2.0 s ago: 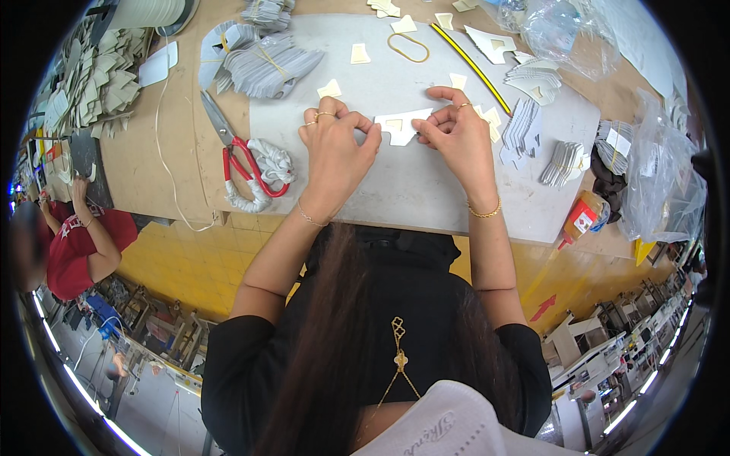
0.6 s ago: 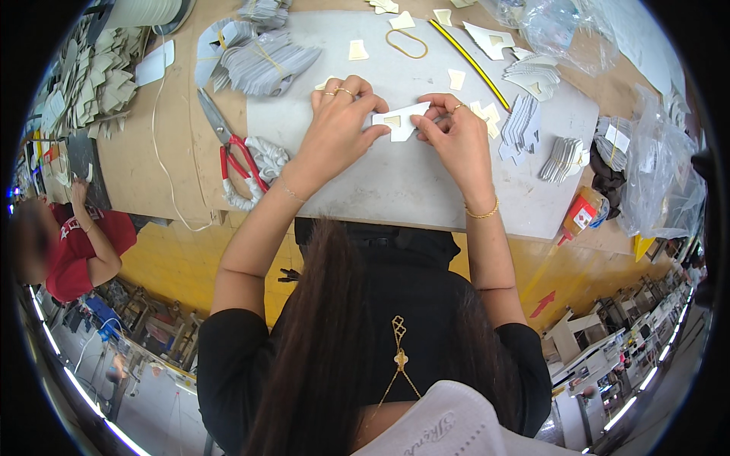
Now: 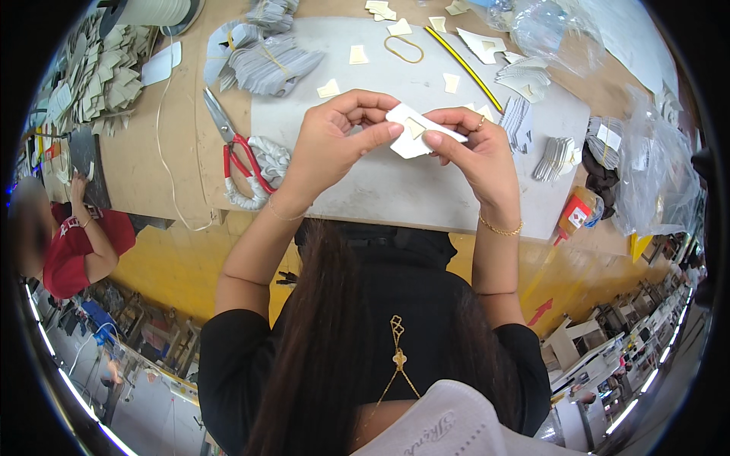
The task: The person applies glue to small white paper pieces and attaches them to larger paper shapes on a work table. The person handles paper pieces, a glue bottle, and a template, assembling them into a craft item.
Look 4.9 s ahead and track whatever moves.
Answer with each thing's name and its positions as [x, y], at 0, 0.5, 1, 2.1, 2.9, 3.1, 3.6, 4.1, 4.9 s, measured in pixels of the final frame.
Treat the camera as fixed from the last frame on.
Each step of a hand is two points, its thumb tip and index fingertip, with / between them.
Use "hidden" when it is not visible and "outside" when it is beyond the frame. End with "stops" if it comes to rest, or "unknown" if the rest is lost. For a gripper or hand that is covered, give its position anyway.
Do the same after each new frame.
white cut-out shape with cream patch: [416, 130] [441, 167] [444, 179] [443, 188] [460, 165] [462, 173] [466, 193] [465, 192] [459, 186]
left hand: [398, 129]/[397, 107] [425, 152]/[428, 134] [431, 160]/[428, 148] [434, 156]/[430, 148] [410, 161]/[426, 126] [419, 180]/[432, 139] [422, 187]/[431, 172] [429, 182]/[430, 180] [429, 183]/[428, 174]
right hand: [427, 131]/[424, 119] [456, 154]/[450, 142] [462, 159]/[459, 151] [459, 168]/[457, 155] [480, 156]/[489, 143] [484, 163]/[492, 145] [483, 184]/[492, 161] [480, 185]/[491, 163] [476, 177]/[501, 169]

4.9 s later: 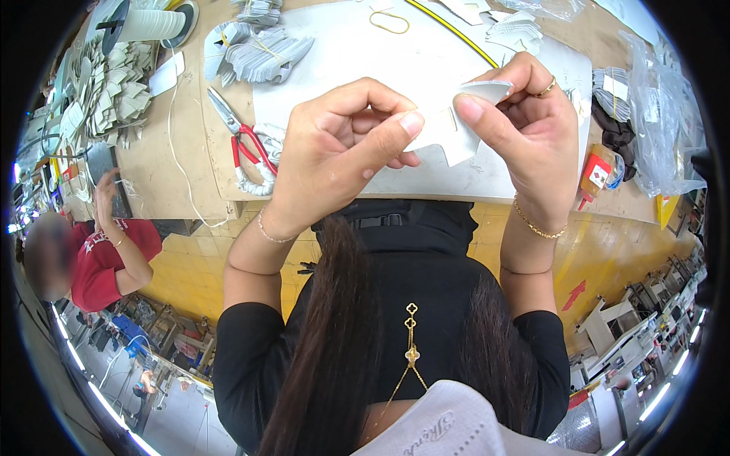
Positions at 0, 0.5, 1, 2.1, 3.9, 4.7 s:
white cut-out shape with cream patch: [447, 122] [446, 106] [447, 110] [450, 125] [443, 133] [416, 114]
left hand: [415, 122]/[415, 117] [409, 115]/[407, 114] [415, 124]/[408, 114] [428, 149]/[412, 137] [403, 126]/[402, 134] [387, 112]/[389, 91]
right hand: [461, 107]/[489, 99] [454, 115]/[469, 64] [461, 124]/[497, 74] [461, 144]/[518, 100] [465, 134]/[496, 53] [440, 132]/[448, 105]

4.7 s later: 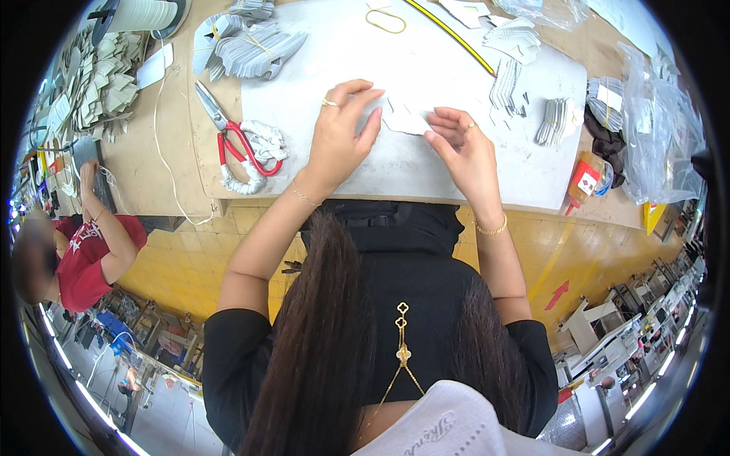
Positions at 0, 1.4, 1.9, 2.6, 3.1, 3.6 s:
left hand: [378, 113]/[382, 91] [383, 146]/[401, 119] stops
right hand: [431, 134]/[441, 108] [423, 139]/[409, 107] [438, 132]/[412, 105] [423, 124]/[413, 106] [408, 105]/[417, 102] [409, 105]/[415, 99]

